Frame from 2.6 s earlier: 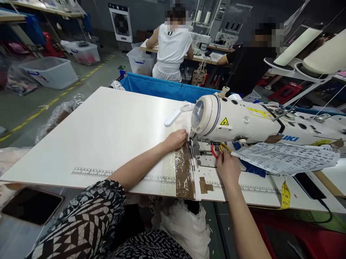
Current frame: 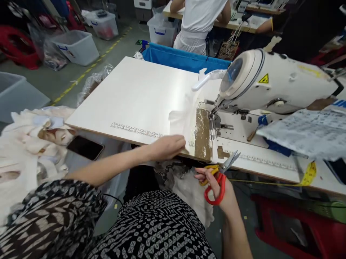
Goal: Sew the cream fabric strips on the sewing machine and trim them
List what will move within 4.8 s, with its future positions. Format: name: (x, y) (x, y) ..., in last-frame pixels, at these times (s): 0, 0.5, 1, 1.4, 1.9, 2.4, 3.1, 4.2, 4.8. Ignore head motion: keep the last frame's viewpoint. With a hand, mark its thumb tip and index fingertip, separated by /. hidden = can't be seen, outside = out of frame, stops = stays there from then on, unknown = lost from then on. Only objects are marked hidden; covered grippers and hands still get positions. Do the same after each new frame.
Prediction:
red and yellow handled scissors: (219, 175) (202, 226) (206, 224) (201, 218) (197, 207) (196, 202) (194, 202) (197, 194) (215, 206)
cream fabric strip with sheer panel: (183, 126) (181, 158) (168, 170) (169, 168) (169, 162) (170, 160) (171, 160) (171, 155) (176, 166)
left hand: (185, 147)/(182, 151) (190, 206)/(195, 207) (181, 206)/(175, 210) (185, 198)/(177, 200) (181, 185)/(176, 190) (181, 182)/(176, 188) (182, 184)/(175, 189) (187, 182)/(181, 186) (191, 112)/(194, 110)
right hand: (207, 172)/(203, 174) (193, 215)/(198, 217) (193, 218)/(195, 214) (192, 218)/(198, 222) (187, 207)/(200, 210) (186, 203)/(200, 207) (185, 201)/(198, 206) (185, 195)/(193, 199) (198, 199)/(199, 204)

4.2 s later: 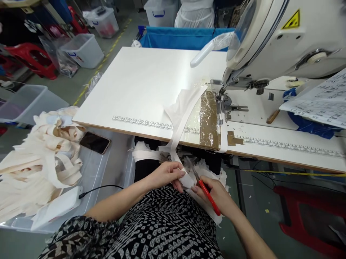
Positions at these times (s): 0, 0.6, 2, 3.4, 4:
red and yellow handled scissors: (202, 186) (221, 197) (207, 171) (228, 170) (210, 169)
cream fabric strip with sheer panel: (174, 145) (180, 157) (182, 160) (187, 157) (188, 163)
left hand: (190, 173)/(185, 177) (194, 97)/(197, 95) (185, 149)/(180, 157) (191, 147)/(185, 155) (190, 153)/(186, 161)
right hand: (190, 187)/(201, 191) (205, 191)/(207, 196) (194, 171)/(214, 174) (214, 169)/(233, 175) (196, 169)/(217, 172)

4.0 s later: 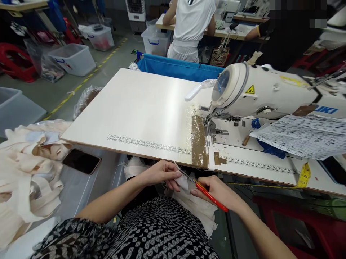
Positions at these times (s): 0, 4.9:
red and yellow handled scissors: (202, 189) (230, 131)
cream fabric strip with sheer panel: (183, 183) (196, 152)
left hand: (185, 175)/(180, 181) (149, 152)/(154, 134)
right hand: (190, 188)/(207, 190) (236, 171)/(243, 160)

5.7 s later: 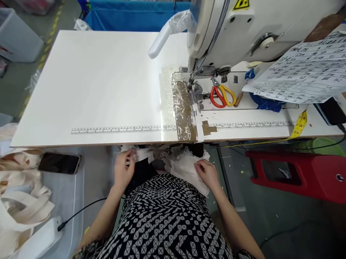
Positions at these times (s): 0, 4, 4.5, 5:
cream fabric strip with sheer panel: (189, 168) (152, 127) (159, 126) (163, 125)
right hand: (197, 163)/(198, 168) (223, 133)/(224, 122) (235, 129)/(235, 121) (229, 133)/(232, 121)

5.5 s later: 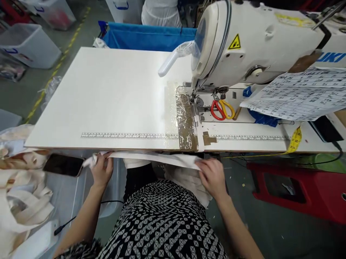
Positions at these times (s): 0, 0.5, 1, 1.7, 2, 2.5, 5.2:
cream fabric strip with sheer panel: (149, 157) (133, 159) (136, 160) stops
cream fabric strip with sheer panel: hidden (187, 177) (193, 179) (193, 184) (187, 192) (175, 188) (155, 137)
left hand: (111, 157)/(113, 153) (150, 160)/(153, 155) (184, 185)/(190, 182) (198, 175)/(194, 184) (177, 187)/(168, 190) (155, 185)/(153, 189) (105, 144)/(97, 131)
right hand: (201, 168)/(195, 163) (193, 171)/(194, 175) (197, 174)/(196, 174) (202, 183)/(197, 181) (208, 191)/(209, 197) (205, 194)/(207, 200) (218, 149)/(216, 138)

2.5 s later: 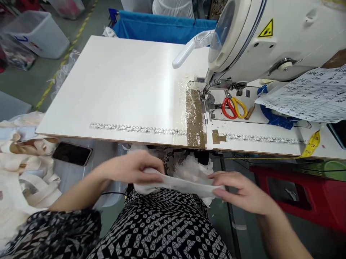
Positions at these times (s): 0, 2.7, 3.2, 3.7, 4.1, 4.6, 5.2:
cream fabric strip with sheer panel: (181, 185) (162, 132) (158, 132) (178, 130) (175, 132) stops
left hand: (164, 180)/(161, 184) (112, 136)/(105, 122) unknown
right hand: (214, 192)/(214, 199) (226, 149)/(226, 137) (228, 143)/(228, 132) (245, 141)/(249, 135) (186, 143)/(181, 135) (168, 138)/(159, 129) (165, 139)/(160, 128)

